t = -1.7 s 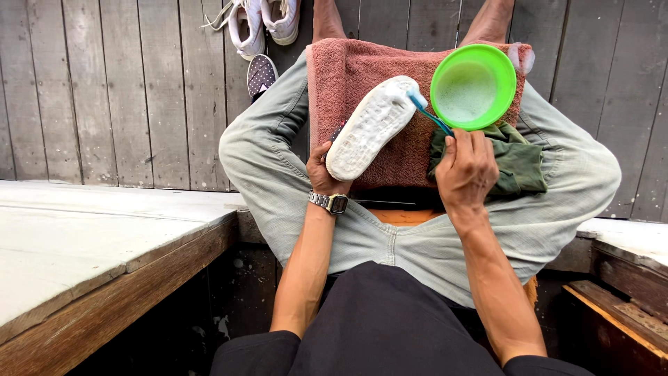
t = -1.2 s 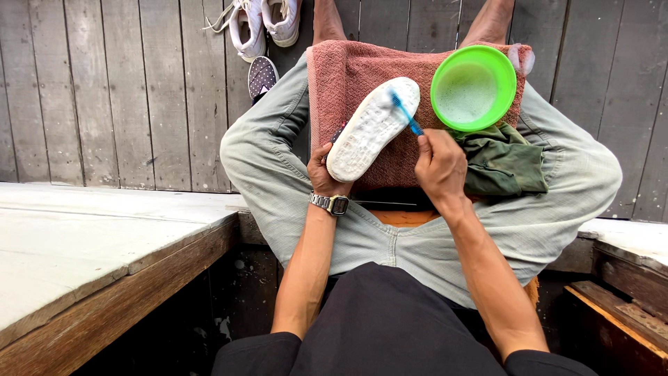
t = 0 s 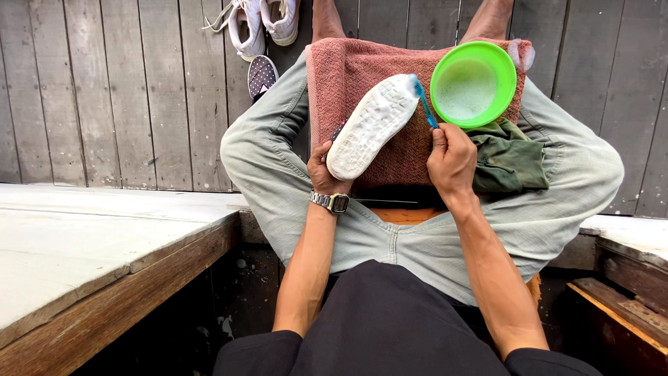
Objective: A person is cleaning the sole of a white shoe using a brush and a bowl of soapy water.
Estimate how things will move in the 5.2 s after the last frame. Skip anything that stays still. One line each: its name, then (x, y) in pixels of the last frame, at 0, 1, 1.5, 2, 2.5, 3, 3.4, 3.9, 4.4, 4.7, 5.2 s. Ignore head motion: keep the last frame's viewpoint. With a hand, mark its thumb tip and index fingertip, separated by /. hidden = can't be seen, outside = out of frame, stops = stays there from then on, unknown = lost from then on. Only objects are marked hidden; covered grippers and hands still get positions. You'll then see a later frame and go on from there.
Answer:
blue toothbrush: (426, 106) (416, 121) (399, 136) (415, 126) (396, 142) (400, 138) (404, 141) (410, 131) (399, 144) (393, 139) (388, 144)
right hand: (438, 128)/(429, 133) (424, 143)/(420, 145) (420, 149)/(419, 147) (425, 142)/(427, 141) (410, 155)/(414, 155) (409, 154)/(413, 159) (422, 155)/(421, 165) (419, 149)/(421, 157) (416, 156)/(415, 162) (410, 152)/(409, 163) (397, 162)/(400, 166)

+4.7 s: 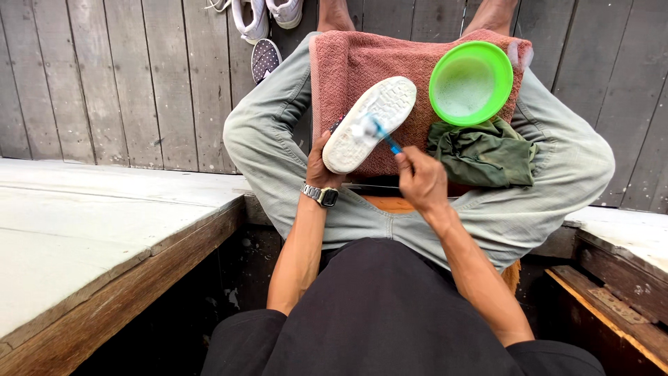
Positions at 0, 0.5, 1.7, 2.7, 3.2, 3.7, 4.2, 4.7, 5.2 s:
blue toothbrush: (387, 138) (383, 143) (384, 154) (395, 143) (398, 139) (398, 134) (384, 148) (387, 139) (380, 155)
left hand: (328, 132)/(345, 124) (325, 132)/(345, 124) (342, 124)/(355, 115) (343, 119)/(357, 115) (342, 127)/(355, 120) (335, 121)/(348, 114) (336, 115)/(344, 117) (334, 116)/(342, 119) (336, 122)/(342, 125)
right hand: (403, 152)/(402, 161) (390, 160)/(393, 163) (397, 167)/(399, 168) (403, 164)/(398, 171) (409, 159)/(402, 165) (407, 156)/(401, 164) (399, 164)/(396, 169) (398, 159)/(395, 163) (394, 168)/(393, 172)

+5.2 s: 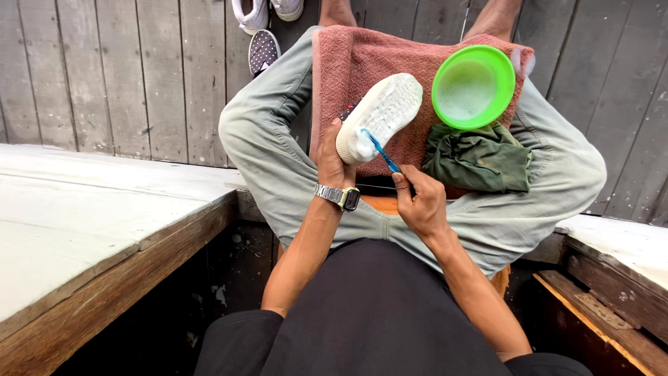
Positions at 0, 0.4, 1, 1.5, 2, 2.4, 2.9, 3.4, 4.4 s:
blue toothbrush: (384, 156) (398, 144) (398, 148) (389, 155) (405, 135) (404, 139) (387, 159) (392, 147) (411, 136)
right hand: (398, 170)/(397, 173) (403, 165)/(399, 171) (409, 161)/(403, 171) (401, 170)/(398, 175) (412, 157)/(410, 162) (413, 159)/(413, 160) (403, 174)/(405, 172) (397, 171)/(401, 170) (422, 156)/(419, 162)

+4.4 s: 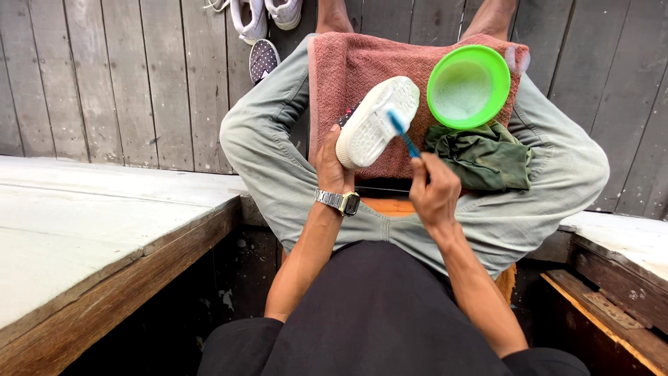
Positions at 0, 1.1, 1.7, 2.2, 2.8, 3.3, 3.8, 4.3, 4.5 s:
white-soled polka dot shoe: (377, 122) (373, 122) (371, 123) (371, 125) (370, 124) (361, 126) stops
blue toothbrush: (405, 137) (388, 146) (413, 109) (412, 106) (409, 126) (395, 121) (388, 147) (392, 131) (418, 109)
left hand: (334, 127)/(341, 129) (331, 126)/(336, 126) (331, 126)/(338, 128) (330, 128)/(337, 128) (325, 125)/(336, 123) (316, 127)/(329, 125) stops
right hand: (416, 157)/(414, 163) (397, 164)/(399, 167) (422, 131)/(416, 140) (422, 129)/(419, 138) (420, 145)/(423, 148) (412, 137)/(410, 142) (404, 159)/(405, 163) (403, 146)/(408, 151) (427, 130)/(430, 139)

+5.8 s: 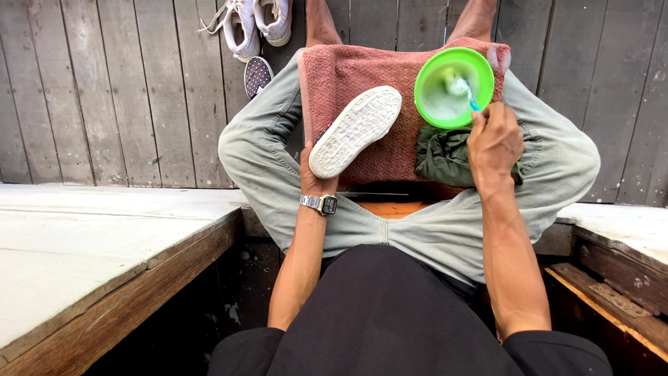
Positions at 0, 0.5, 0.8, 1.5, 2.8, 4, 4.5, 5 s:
blue toothbrush: (471, 99) (470, 99) (467, 100) (450, 114) (473, 100) (485, 100) (459, 122) (466, 116)
right hand: (475, 112)/(485, 115) (477, 121)/(476, 115) (472, 123)/(475, 118) (464, 128)/(469, 121) (479, 117)/(483, 112) (494, 119)/(498, 117) (474, 131)/(475, 135) (477, 140)/(479, 137)

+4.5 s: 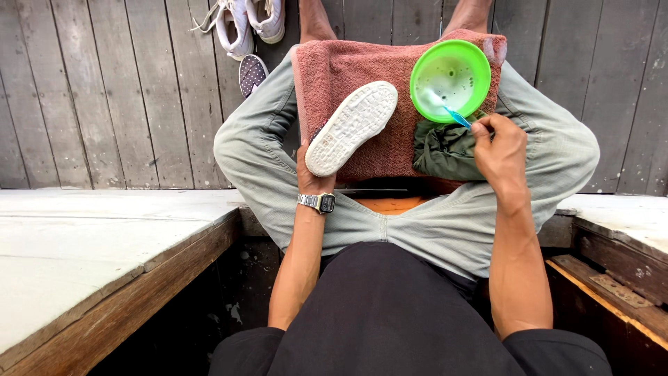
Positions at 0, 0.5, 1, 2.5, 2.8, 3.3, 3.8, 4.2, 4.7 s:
blue toothbrush: (456, 116) (463, 110) (467, 112) (388, 115) (385, 124) (389, 124) (384, 128) (395, 115) (399, 121)
right hand: (472, 125)/(472, 129) (474, 134)/(477, 131) (478, 143)/(479, 136) (401, 139)/(401, 139) (399, 145)/(400, 144) (407, 141)/(408, 139) (399, 150)/(401, 146) (405, 142)/(406, 140) (405, 145)/(398, 150)

